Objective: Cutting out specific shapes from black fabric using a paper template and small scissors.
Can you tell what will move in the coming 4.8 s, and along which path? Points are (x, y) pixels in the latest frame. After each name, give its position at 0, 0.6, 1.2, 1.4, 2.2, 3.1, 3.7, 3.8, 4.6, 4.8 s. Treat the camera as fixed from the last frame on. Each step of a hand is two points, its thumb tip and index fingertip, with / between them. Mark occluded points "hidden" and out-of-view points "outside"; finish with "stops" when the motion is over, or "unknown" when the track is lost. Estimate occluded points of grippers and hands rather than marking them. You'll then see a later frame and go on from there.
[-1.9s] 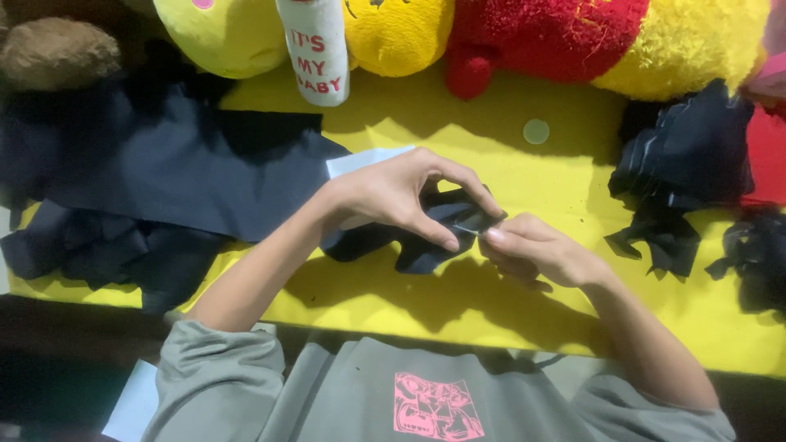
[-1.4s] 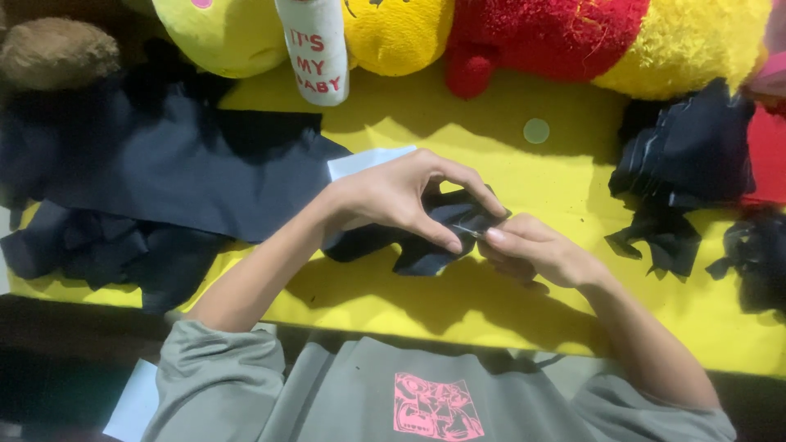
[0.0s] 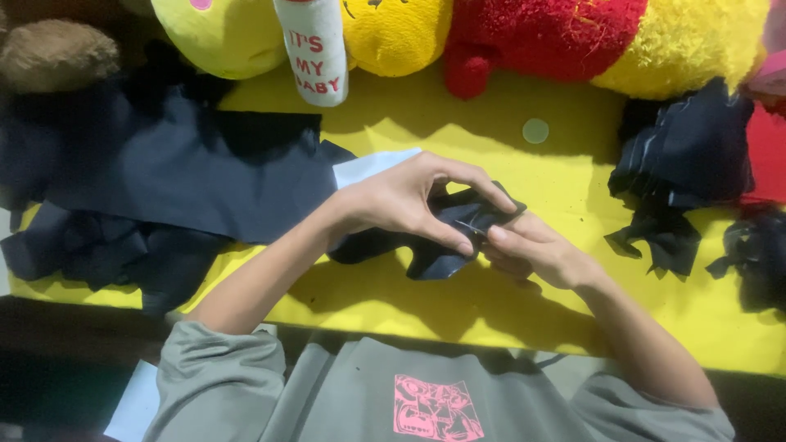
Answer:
small black-handled thread scissors: (481, 233) (506, 213) (494, 222) (493, 222) (490, 220) (488, 232) (516, 200) (526, 193) (499, 200) (494, 204)
black fabric piece: (432, 239) (426, 211) (429, 226) (429, 227) (429, 227) (412, 238) (426, 224) (425, 222) (432, 232) (431, 235)
left hand: (475, 255)/(516, 202) (472, 213)/(502, 172) (471, 236)/(508, 186) (469, 235)/(508, 188) (470, 235)/(509, 182) (456, 241)/(478, 218) (476, 216)/(512, 165) (473, 208)/(512, 157) (489, 229)/(525, 170) (491, 229)/(527, 169)
right hand: (493, 239)/(499, 277) (521, 216)/(527, 251) (506, 224)/(515, 260) (505, 224)/(517, 262) (508, 224)/(517, 263) (494, 246)/(504, 268) (530, 207)/(549, 243) (539, 202)/(569, 241) (514, 206)/(518, 245) (508, 207)/(509, 249)

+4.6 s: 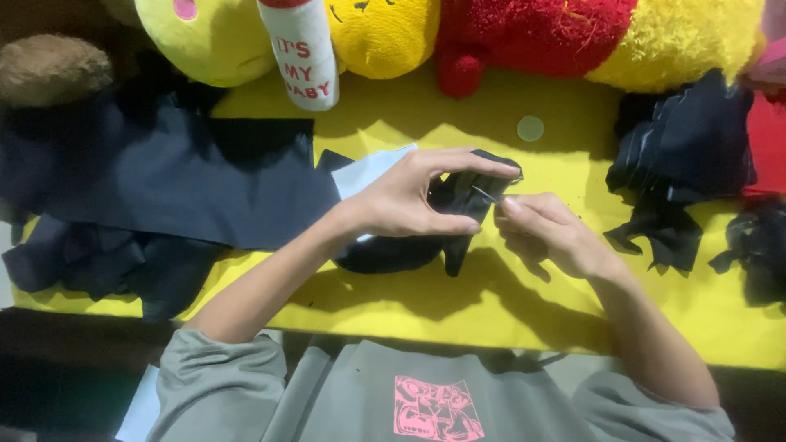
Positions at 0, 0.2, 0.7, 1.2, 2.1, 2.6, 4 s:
small black-handled thread scissors: (494, 200) (489, 203) (491, 203) (496, 202) (491, 204) (492, 204) (484, 213)
left hand: (481, 231)/(516, 171) (484, 231)/(517, 169) (490, 237)/(519, 167) (479, 200)/(505, 161) (483, 228)/(514, 171) (484, 229)/(516, 171) (461, 247)/(510, 173)
right hand: (509, 205)/(514, 244) (502, 207)/(505, 248) (503, 207)/(501, 253) (511, 208)/(492, 243) (503, 209)/(499, 256) (504, 206)/(507, 256) (491, 231)/(500, 254)

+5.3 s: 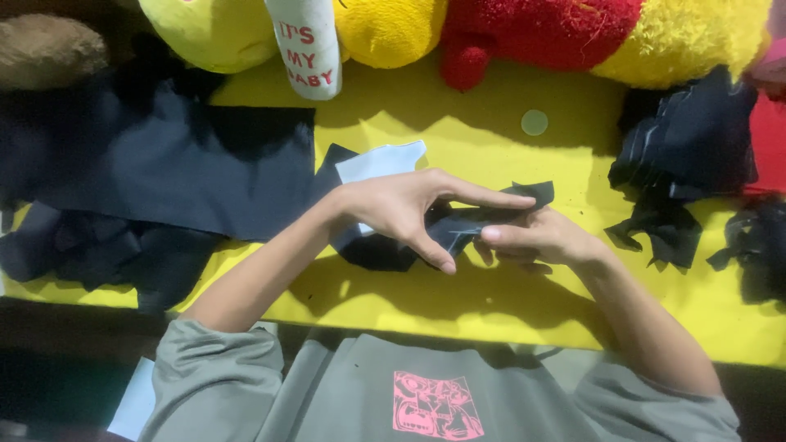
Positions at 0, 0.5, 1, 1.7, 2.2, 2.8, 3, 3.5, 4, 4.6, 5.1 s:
small black-handled thread scissors: (476, 232) (476, 238) (479, 235) (541, 230) (503, 193) (537, 161) (532, 162) (536, 157) (529, 159) (508, 175) (478, 180)
black fabric piece: (424, 233) (431, 231) (430, 231) (406, 230) (417, 213) (414, 207) (414, 219) (425, 214) (425, 221) (415, 182) (412, 190)
left hand: (452, 276)/(526, 196) (457, 277)/(528, 201) (459, 278)/(531, 197) (458, 251)/(515, 152) (467, 201)/(496, 92) (485, 197)/(494, 124) (463, 219)/(497, 150) (462, 178)/(515, 156) (443, 200)/(482, 214) (447, 165)/(481, 115) (459, 179)/(489, 113)
right hand: (490, 241)/(488, 247) (489, 246)/(487, 260) (493, 243)/(489, 261) (526, 262)/(545, 253) (478, 212)/(485, 203) (507, 165)/(523, 154) (503, 162)/(518, 153) (509, 156)/(518, 154) (502, 161)/(503, 160) (518, 191)/(497, 206) (489, 192)/(475, 211)

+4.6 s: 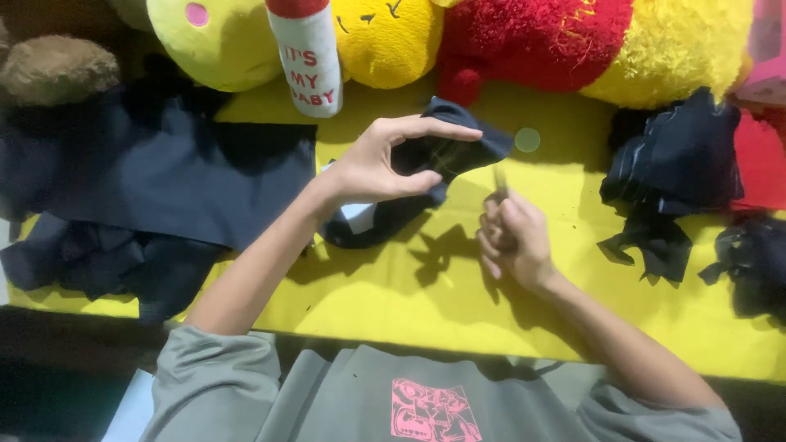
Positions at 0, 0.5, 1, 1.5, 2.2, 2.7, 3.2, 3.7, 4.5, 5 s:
small black-handled thread scissors: (502, 190) (473, 195) (468, 193) (463, 199) (464, 201) (467, 204) (467, 203) (467, 204) (471, 207) (467, 200)
black fabric piece: (411, 196) (408, 204) (407, 203) (410, 212) (410, 215) (410, 222) (412, 221) (411, 218) (415, 231) (401, 214)
left hand: (442, 180)/(474, 134) (454, 194)/(480, 132) (446, 185)/(475, 138) (448, 202)/(482, 145) (450, 207)/(487, 149) (456, 215)/(490, 155) (459, 217)/(492, 154) (456, 213)/(487, 146) (464, 232)/(501, 172) (450, 196)/(483, 146)
right hand: (512, 205)/(492, 219) (484, 206)/(470, 224) (482, 204)/(475, 226) (482, 208)/(472, 233) (480, 209)/(473, 237) (478, 211)/(481, 242) (484, 211)/(479, 241) (483, 212)/(478, 240) (485, 209)/(477, 247) (482, 208)/(474, 235)

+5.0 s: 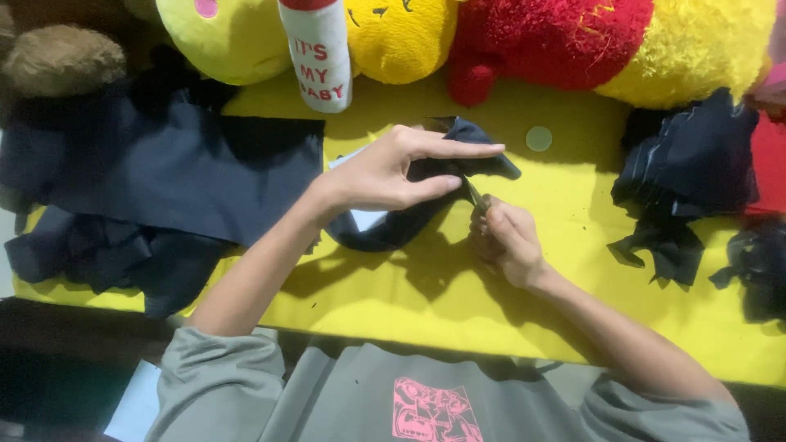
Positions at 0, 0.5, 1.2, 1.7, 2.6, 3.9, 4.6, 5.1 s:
black fabric piece: (411, 212) (412, 213) (420, 224) (421, 234) (423, 236) (423, 225) stops
left hand: (461, 195)/(497, 145) (438, 191)/(493, 143) (450, 210)/(493, 162) (472, 231)/(509, 170) (479, 238)/(514, 168) (477, 212)/(506, 157) (494, 223)/(521, 156) (486, 217)/(512, 147)
right hand: (491, 207)/(482, 234) (482, 209)/(481, 238) (478, 212)/(483, 244) (481, 221)/(475, 254) (485, 222)/(479, 253) (498, 205)/(480, 228) (506, 208)/(479, 227) (499, 207)/(475, 229)

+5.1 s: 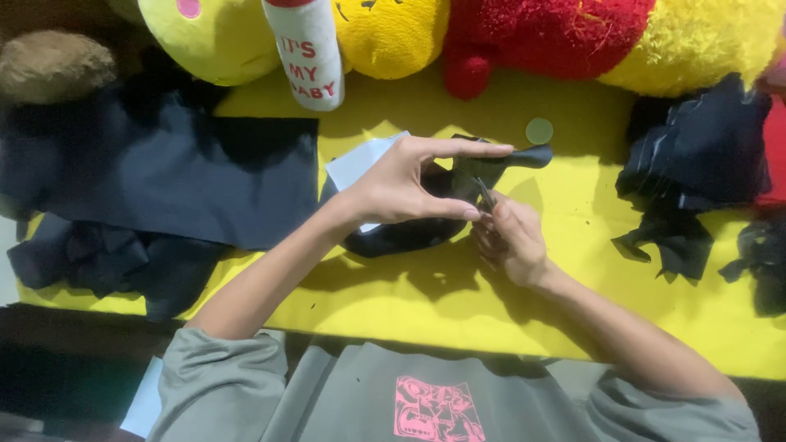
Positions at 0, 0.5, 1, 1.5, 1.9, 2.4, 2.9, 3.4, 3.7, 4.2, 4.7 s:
small black-handled thread scissors: (486, 196) (481, 203) (477, 208) (473, 209) (472, 209) (470, 210) (476, 207) (445, 225) stops
black fabric piece: (414, 230) (410, 236) (410, 239) (409, 243) stops
small black fabric cutout: hidden hidden hidden hidden hidden (499, 201) (489, 192) (442, 149) (469, 169) (481, 178) (722, 132)
left hand: (482, 217)/(507, 144) (472, 235)/(506, 166) (469, 245)/(509, 179) (467, 254)/(510, 191) (465, 257)/(511, 191) (465, 269)/(515, 202) (453, 257)/(502, 177) (454, 151)/(414, 127) (475, 177)/(476, 103) (477, 164)/(472, 97) (460, 132)/(460, 81)
right hand: (497, 204)/(473, 227) (492, 210)/(481, 240) (488, 212)/(488, 250) (488, 212)/(489, 253) (489, 214)/(483, 246) (484, 214)/(457, 203) (485, 218)/(479, 243) (443, 242)/(447, 193) (502, 179)/(492, 167) (517, 170)/(511, 158) (774, 110)/(779, 97)

